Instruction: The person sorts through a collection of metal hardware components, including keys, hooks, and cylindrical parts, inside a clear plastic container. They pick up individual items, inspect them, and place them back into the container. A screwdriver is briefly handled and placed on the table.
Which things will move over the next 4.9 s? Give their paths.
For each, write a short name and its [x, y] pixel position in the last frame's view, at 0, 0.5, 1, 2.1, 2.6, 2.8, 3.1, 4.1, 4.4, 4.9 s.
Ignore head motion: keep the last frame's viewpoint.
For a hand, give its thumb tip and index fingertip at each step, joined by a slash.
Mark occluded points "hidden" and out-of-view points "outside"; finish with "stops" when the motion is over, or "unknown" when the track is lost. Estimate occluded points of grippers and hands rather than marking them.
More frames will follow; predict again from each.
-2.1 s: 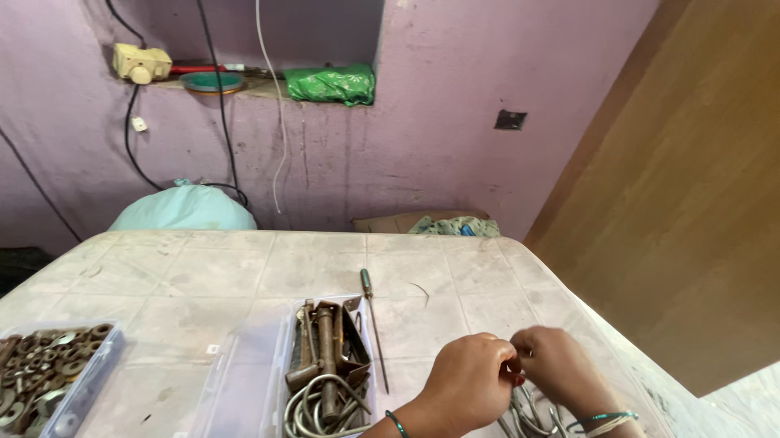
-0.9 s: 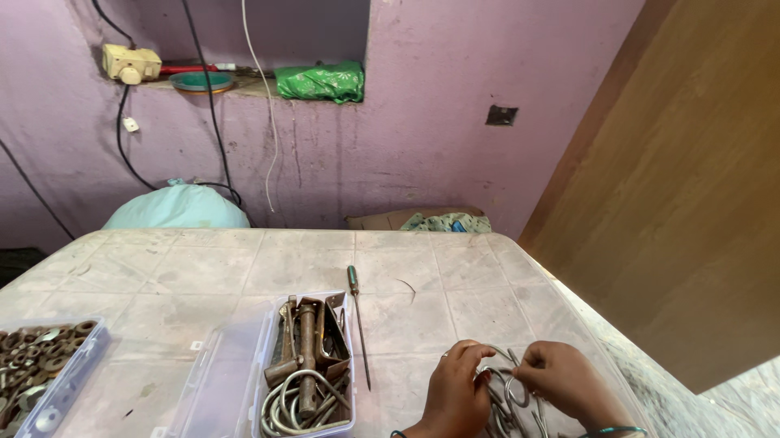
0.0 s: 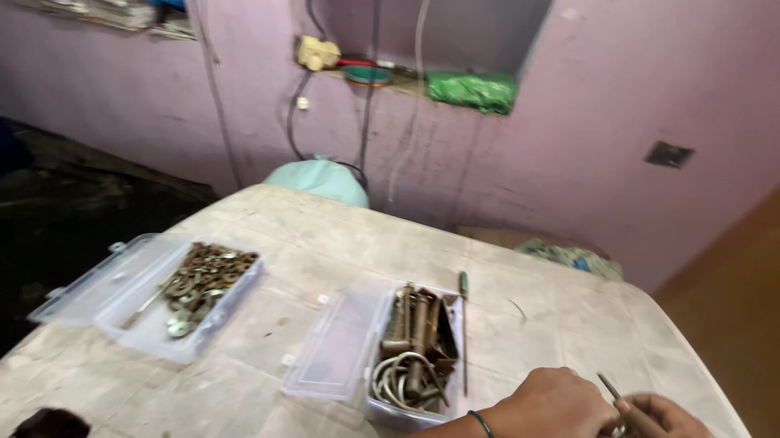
steel U-shaped hook bolt: [615, 404] [475, 390] [447, 373] [429, 380] [429, 380] [429, 380] [429, 380] hidden hidden hidden
steel U-shaped hook bolt: hidden hidden hidden [620, 415] [625, 412] [625, 411] [609, 394] [490, 344] stops
left hand: [598, 433]/[589, 436] [436, 411]/[428, 395] [438, 409]/[427, 403] outside outside [602, 434]/[609, 436] [598, 384]/[598, 387] [483, 347]/[476, 342] stops
right hand: [618, 397]/[622, 404] [475, 393]/[485, 395] [460, 388]/[455, 373] [650, 427]/[643, 422] [636, 431]/[636, 427] [629, 426]/[631, 423] [622, 383]/[619, 393] [524, 345]/[509, 369] [531, 341]/[510, 367] [526, 348]/[519, 350]

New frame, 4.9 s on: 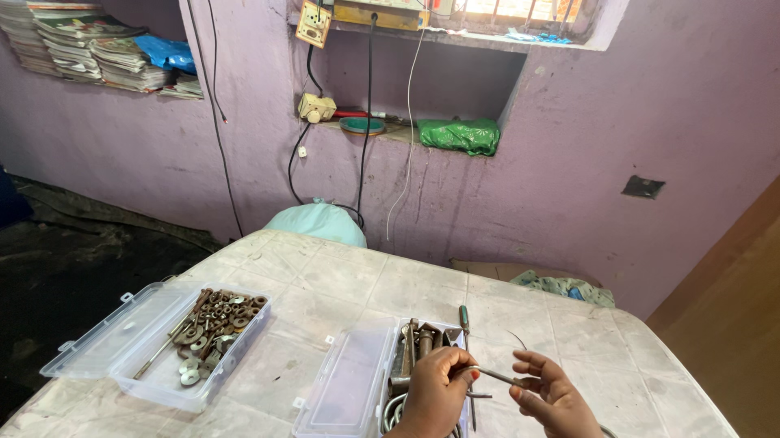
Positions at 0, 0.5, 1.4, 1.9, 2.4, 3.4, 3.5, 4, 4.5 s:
steel U-shaped hook bolt: [485, 372] [486, 370] [481, 366] [479, 367] [472, 369] [416, 384] [419, 383] [422, 388] [424, 404]
left hand: [478, 373]/[472, 369] [479, 373]/[473, 368] [473, 368]/[469, 364] [472, 368]/[468, 363] [465, 368]/[460, 365] [416, 379]/[411, 372] [415, 371]/[412, 368] stops
right hand: [524, 374]/[518, 376] [527, 365]/[510, 389] [535, 369]/[513, 385] [519, 372]/[505, 372] [511, 392]/[504, 403] [433, 378]/[431, 368] [435, 379]/[431, 369] [440, 381]/[432, 368] [458, 358]/[450, 348]

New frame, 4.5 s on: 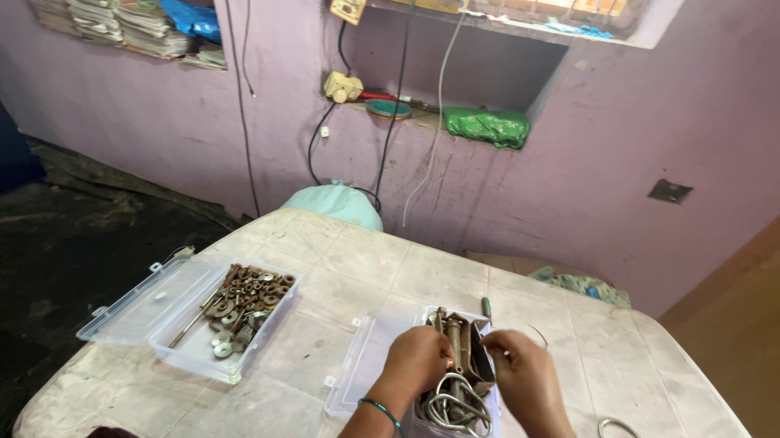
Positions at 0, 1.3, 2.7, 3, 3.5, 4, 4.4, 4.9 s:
steel curved hook bolt: hidden outside hidden [496, 382] [466, 379] stops
left hand: [450, 362]/[449, 360] [567, 427]/[551, 418] [576, 393]/[574, 386] [484, 381]/[494, 376] [455, 396]/[452, 393] [456, 421]/[451, 405] [454, 406]/[450, 403] [453, 418]/[453, 412]
right hand: [495, 351]/[487, 341] outside unknown

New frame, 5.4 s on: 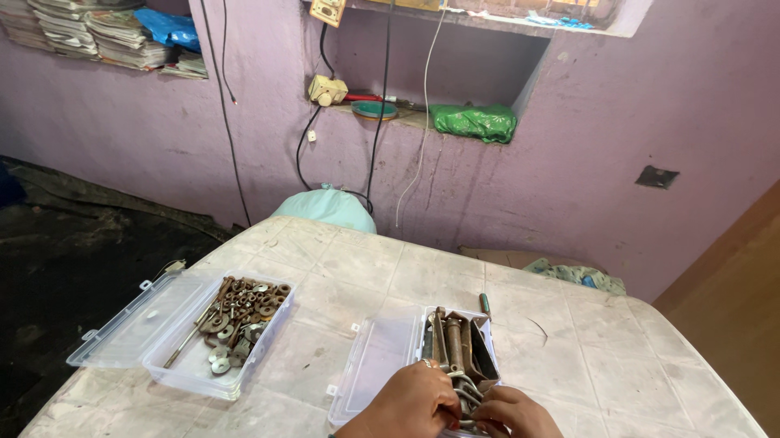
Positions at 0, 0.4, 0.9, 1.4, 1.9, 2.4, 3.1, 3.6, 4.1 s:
steel J-shaped threaded hook: hidden hidden hidden outside [611, 388] [608, 365] [583, 365] [546, 380] [536, 374]
small metal hex nut: hidden hidden hidden hidden hidden hidden [605, 374] [582, 388] [563, 381]
left hand: [445, 421]/[452, 420] [444, 417]/[454, 403] outside/[524, 431] outside [606, 431]/[602, 413] [606, 411]/[604, 413] [567, 367]/[572, 364] [533, 369]/[528, 383] [528, 365]/[523, 382]
right hand: [482, 427]/[478, 414] [493, 416]/[492, 408] outside/[654, 437] outside [630, 411]/[637, 417] [619, 382]/[617, 387] [609, 372]/[598, 374] [570, 385]/[569, 383] [575, 366]/[570, 404]

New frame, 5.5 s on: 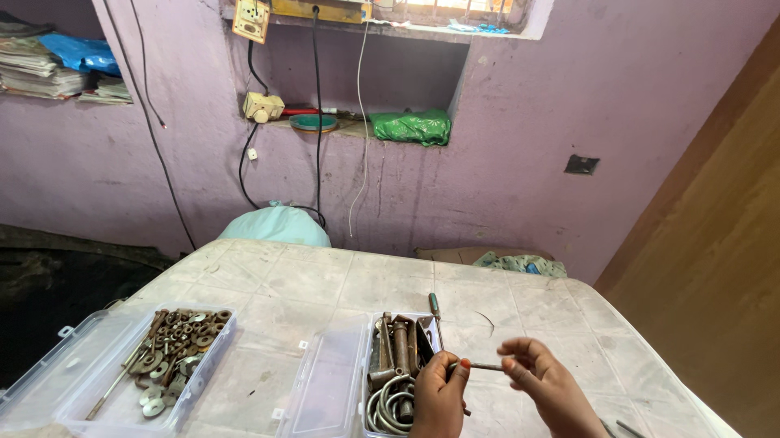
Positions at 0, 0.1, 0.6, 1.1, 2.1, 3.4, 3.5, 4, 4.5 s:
steel J-shaped threaded hook: [475, 366] [480, 367] [475, 366] [474, 364] [475, 363] [472, 360] [473, 360] [452, 343] [414, 343]
small metal hex nut: [506, 367] [509, 371] [506, 367] [507, 365] [512, 365] [510, 361] [512, 379] [502, 380] [447, 388]
left hand: [468, 359]/[466, 376] [469, 359]/[467, 376] [467, 359]/[465, 376] [466, 358]/[464, 375] [463, 357]/[461, 375] [461, 355]/[460, 373] [462, 355]/[460, 373] [442, 340]/[444, 349] [400, 334]/[400, 345]
right hand: [510, 361]/[504, 362] [510, 356]/[501, 379] [514, 360]/[510, 363] [507, 364]/[502, 354] [514, 353]/[503, 363] [516, 356]/[504, 349] [520, 347]/[500, 355] [508, 355]/[491, 365] [451, 393]/[444, 376]

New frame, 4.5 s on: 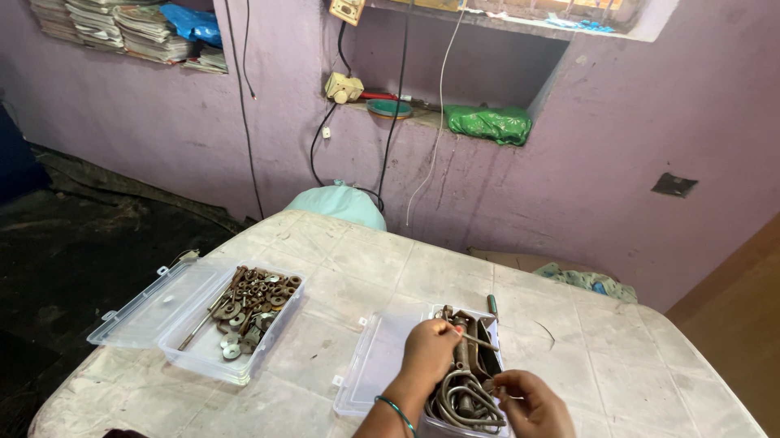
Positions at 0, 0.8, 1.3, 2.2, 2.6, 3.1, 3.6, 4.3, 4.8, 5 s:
steel J-shaped threaded hook: [473, 339] [470, 344] [459, 340] [463, 345] [460, 327] [453, 336] [453, 335] [457, 337] [464, 338] [464, 338]
left hand: [460, 328]/[458, 339] [459, 339]/[453, 339] [454, 334]/[451, 337] [445, 339]/[449, 337] [439, 327]/[440, 322] [429, 329]/[432, 330] [429, 328]/[429, 330] [442, 329]/[439, 330] outside outside
right hand: [503, 396]/[498, 378] [486, 380]/[484, 356] [466, 356]/[465, 343] [554, 384]/[557, 382] [524, 383]/[523, 374] [521, 391]/[524, 386] [546, 388]/[547, 382] [557, 386]/[558, 379] [623, 421]/[626, 421] outside

